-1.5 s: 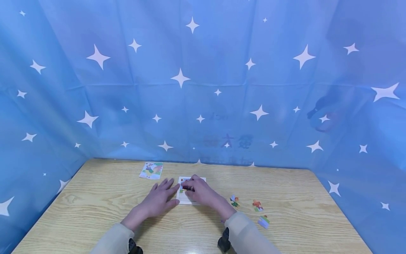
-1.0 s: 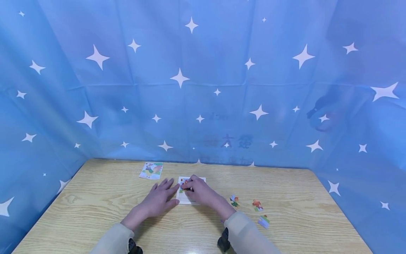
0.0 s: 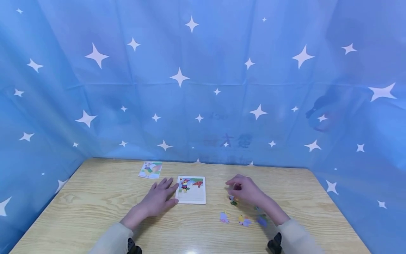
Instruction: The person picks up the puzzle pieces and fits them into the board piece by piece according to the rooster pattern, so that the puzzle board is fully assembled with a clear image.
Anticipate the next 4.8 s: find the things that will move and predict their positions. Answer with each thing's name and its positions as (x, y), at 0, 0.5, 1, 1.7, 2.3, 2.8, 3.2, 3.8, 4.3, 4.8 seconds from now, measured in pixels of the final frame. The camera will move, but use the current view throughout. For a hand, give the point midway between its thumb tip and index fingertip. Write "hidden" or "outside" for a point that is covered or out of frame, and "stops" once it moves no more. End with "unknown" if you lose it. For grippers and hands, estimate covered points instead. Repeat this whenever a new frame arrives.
green rooster wing puzzle piece: (233, 200) (233, 200) (232, 200) (234, 200) (233, 198) (220, 189) (204, 189) (192, 188) stops
right hand: (231, 188) (237, 200) (237, 201) (239, 202) (239, 197) (227, 186) (209, 182) (198, 184) stops

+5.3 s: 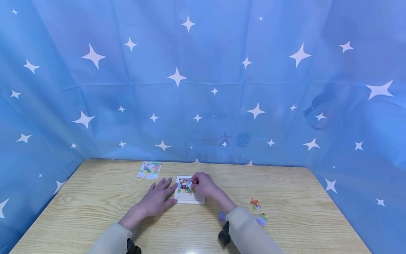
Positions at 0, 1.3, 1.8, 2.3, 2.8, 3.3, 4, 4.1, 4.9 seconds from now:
right hand: (196, 185) (195, 185) (197, 183) (221, 184) (253, 192) (258, 202) (258, 204) (259, 204) (259, 198)

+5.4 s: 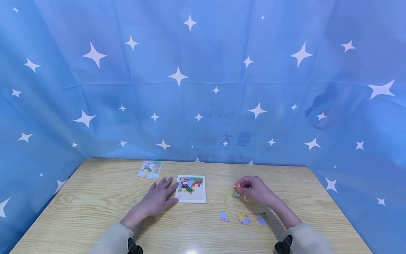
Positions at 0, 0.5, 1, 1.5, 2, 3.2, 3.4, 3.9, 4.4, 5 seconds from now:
orange rooster tail puzzle piece: (238, 190) (215, 187) (201, 186) (197, 185) stops
right hand: (241, 189) (218, 184) (206, 183) (200, 183) (200, 184) stops

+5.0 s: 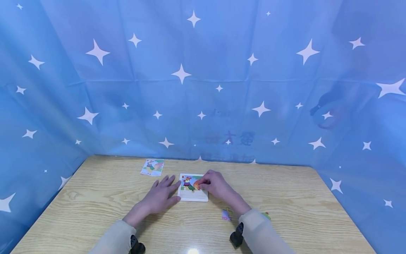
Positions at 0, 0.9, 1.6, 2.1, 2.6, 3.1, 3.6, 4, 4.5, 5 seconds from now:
lavender corner puzzle piece: (227, 215) (227, 215) (227, 215) (227, 215) (227, 214) (227, 213) (225, 211) (216, 205) (202, 197) (191, 193)
right hand: (203, 186) (207, 187) (219, 191) (228, 214) (230, 216) (231, 216) (228, 210) (221, 202) (207, 194) (196, 189)

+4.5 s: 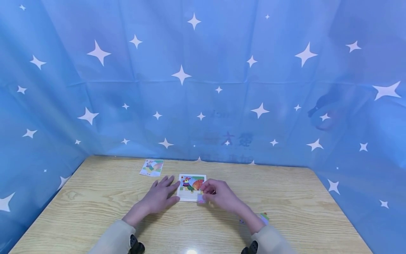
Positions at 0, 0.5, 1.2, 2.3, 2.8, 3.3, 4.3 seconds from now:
lavender corner puzzle piece: (201, 198) (190, 193) (185, 193) stops
right hand: (207, 195) (195, 189) (189, 190) (189, 191) (189, 192) (187, 193) (198, 190)

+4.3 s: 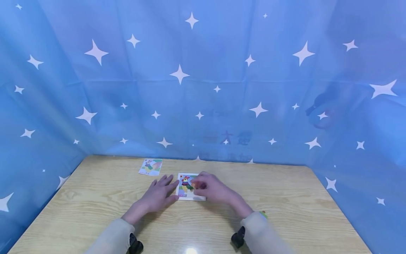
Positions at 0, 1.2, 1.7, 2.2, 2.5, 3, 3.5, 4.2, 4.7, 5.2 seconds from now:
yellow and lavender puzzle piece: hidden (244, 217) (243, 216) (243, 217) (243, 215) (235, 210) (212, 194) (191, 192) stops
right hand: (197, 189) (250, 217) (250, 218) (249, 218) (250, 217) (242, 208) (217, 193) (198, 190) stops

